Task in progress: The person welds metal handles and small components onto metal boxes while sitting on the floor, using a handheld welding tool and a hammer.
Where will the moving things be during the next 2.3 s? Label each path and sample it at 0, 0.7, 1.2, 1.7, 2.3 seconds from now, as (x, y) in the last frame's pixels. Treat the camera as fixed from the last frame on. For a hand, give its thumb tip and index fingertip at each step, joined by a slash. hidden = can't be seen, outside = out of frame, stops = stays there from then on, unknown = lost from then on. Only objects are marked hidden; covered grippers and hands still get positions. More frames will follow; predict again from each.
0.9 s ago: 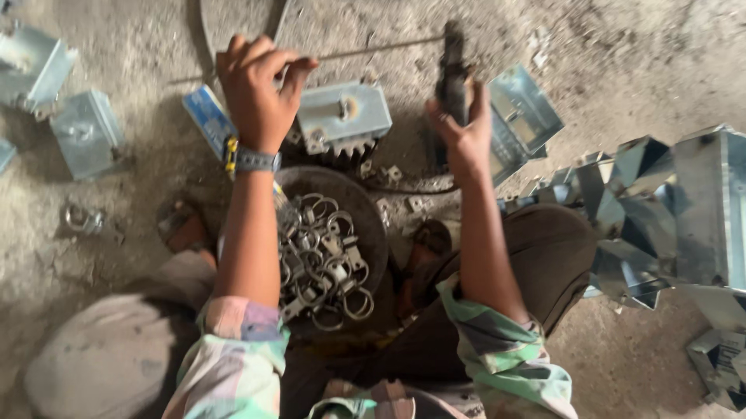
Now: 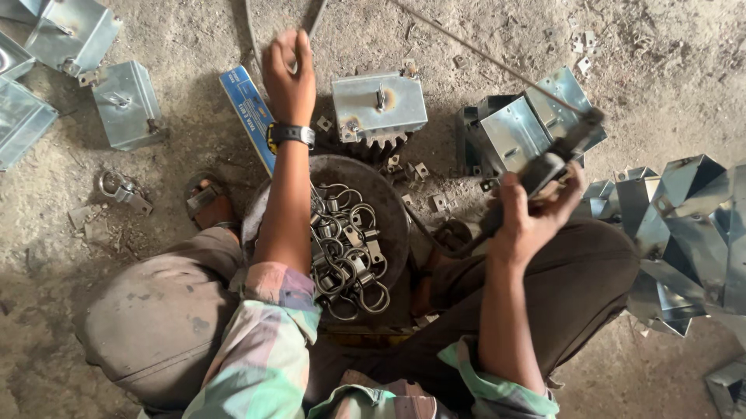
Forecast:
black welding electrode holder: (552, 163) (590, 191) (538, 201) (539, 29) (448, 53)
galvanized metal box with handle: (379, 106) (350, 94) (353, 81) (347, 57) (342, 60)
thin welding rod: (490, 58) (535, 81) (472, 109) outside (353, 21)
left hand: (303, 33)/(296, 31) (304, 68)/(307, 68) (317, 51)/(316, 51) (302, 31)/(303, 33) (307, 29)/(309, 50)
right hand: (510, 180)/(562, 156) (532, 203)/(613, 190) (481, 226)/(574, 187) (500, 114)/outside (435, 103)/(467, 12)

